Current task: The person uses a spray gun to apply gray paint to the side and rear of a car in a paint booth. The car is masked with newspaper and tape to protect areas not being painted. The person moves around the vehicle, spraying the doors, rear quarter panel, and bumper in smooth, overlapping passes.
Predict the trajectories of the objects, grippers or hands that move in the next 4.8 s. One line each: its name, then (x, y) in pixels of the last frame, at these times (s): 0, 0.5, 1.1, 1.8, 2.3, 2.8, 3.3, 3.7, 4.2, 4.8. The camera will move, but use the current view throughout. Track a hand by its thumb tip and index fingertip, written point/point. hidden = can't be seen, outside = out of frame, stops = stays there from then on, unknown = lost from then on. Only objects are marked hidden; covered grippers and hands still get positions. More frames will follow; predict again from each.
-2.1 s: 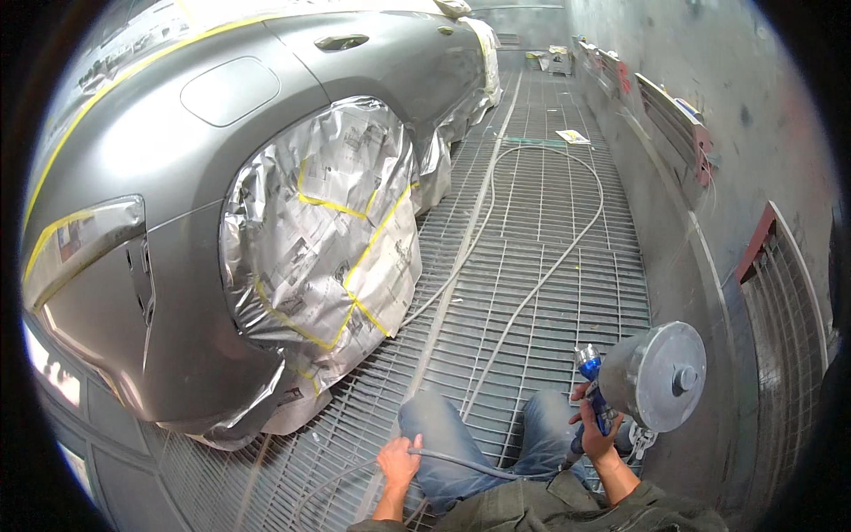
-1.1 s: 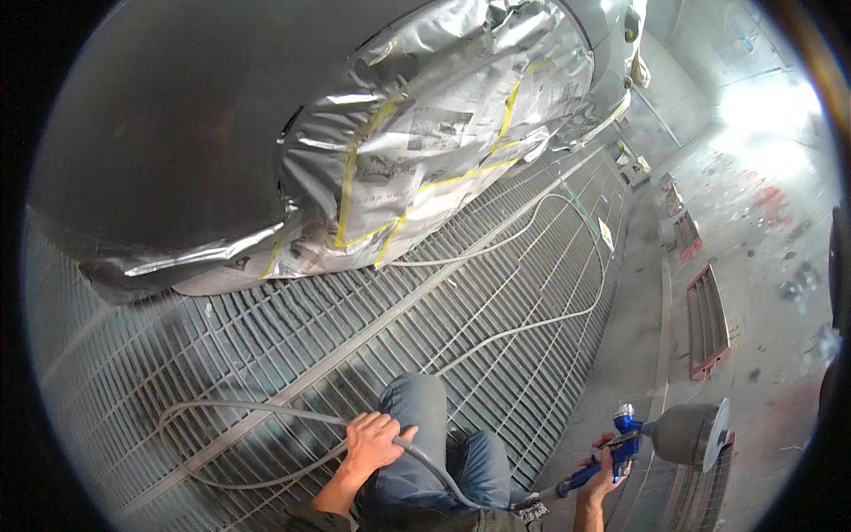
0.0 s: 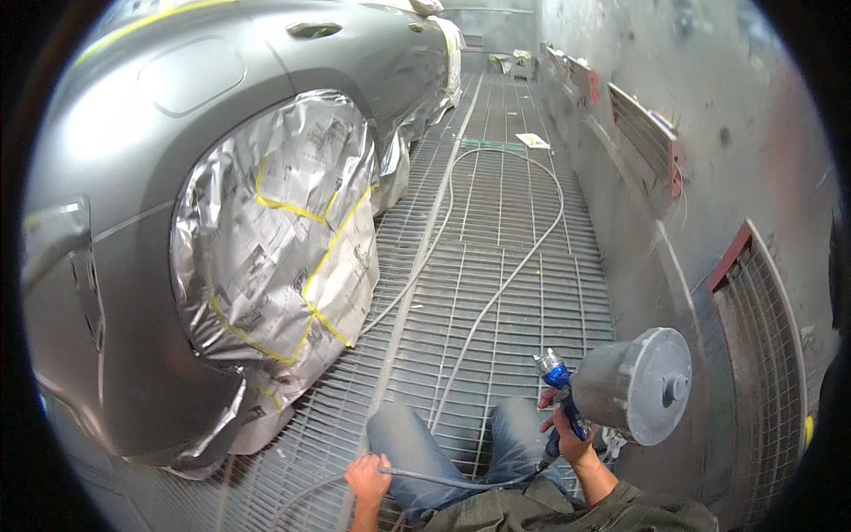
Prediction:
blue spray gun with gray cup: (574, 387) (567, 394) (554, 381) (458, 318) (519, 354) (585, 322) (633, 277) (604, 312) (565, 315) (546, 324)
gray air hose: (394, 471) (398, 490) (375, 479) (353, 463) (371, 471) (400, 484) (419, 469) (399, 480) (387, 466) (387, 459)
left hand: (383, 458)/(376, 469) (383, 474)/(380, 488) (374, 465)/(360, 475) (352, 447)/(341, 460) (367, 454)/(354, 470) (395, 470)/(382, 484) (408, 458)/(402, 471) (391, 466)/(388, 478) (380, 453)/(375, 464) (379, 448)/(372, 458)
right hand: (552, 411)/(552, 392) (556, 418)/(554, 401) (532, 407)/(536, 389) (435, 346)/(450, 328) (498, 376)/(502, 358) (570, 348)/(561, 335) (615, 306)/(604, 289) (590, 340)/(581, 322) (550, 346)/(547, 328) (525, 357)/(527, 338)

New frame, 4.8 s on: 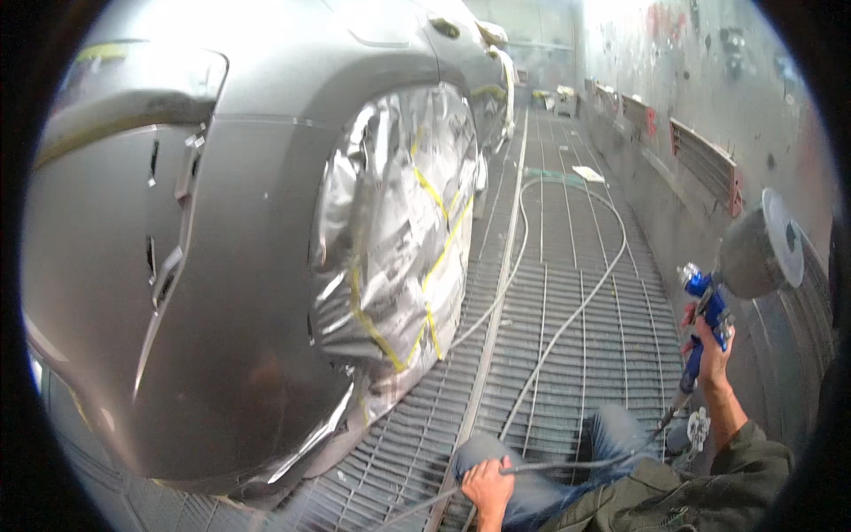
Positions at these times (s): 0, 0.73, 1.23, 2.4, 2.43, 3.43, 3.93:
blue spray gun with gray cup: (711, 290) (698, 289) (709, 319) (699, 378) (700, 378) (692, 380) (672, 414)
gray air hose: (516, 469) (512, 478) (490, 473) (491, 486) (493, 485) (505, 481) (512, 480)
left hand: (507, 458)/(497, 471) (503, 464)/(496, 477) (486, 459)/(472, 472) (483, 474)/(473, 488) (484, 473)/(474, 486) (496, 470)/(487, 481) (498, 469)/(491, 479)
right hand: (700, 318)/(693, 307) (690, 314)/(685, 304) (696, 339)/(690, 331) (688, 397)/(687, 381) (689, 397)/(688, 381) (675, 399)/(673, 380) (652, 428)/(636, 408)

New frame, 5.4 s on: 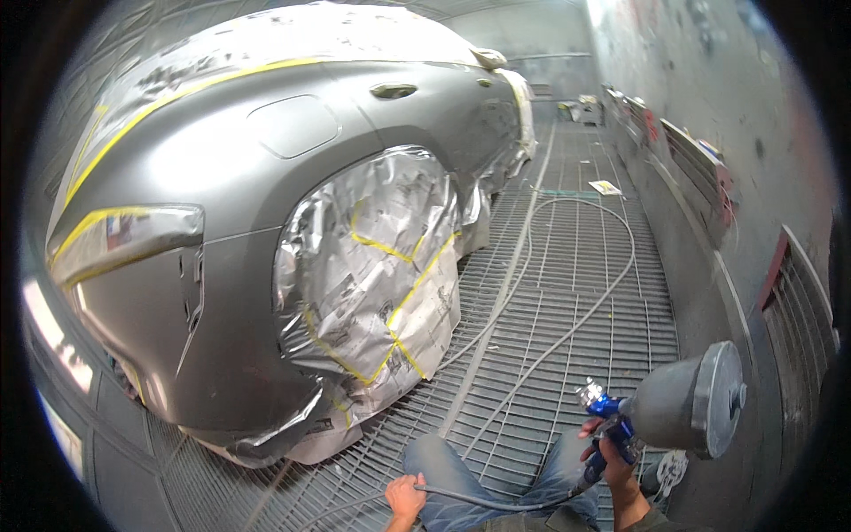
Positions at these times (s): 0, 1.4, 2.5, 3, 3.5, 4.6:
blue spray gun with gray cup: (620, 416) (643, 410) (625, 406) (620, 430) (625, 424) (595, 386)
right hand: (601, 439)/(605, 410) (617, 431)/(623, 414) (601, 430)/(604, 412) (594, 452)/(594, 442) (604, 445)/(608, 430) (569, 411)/(573, 396)

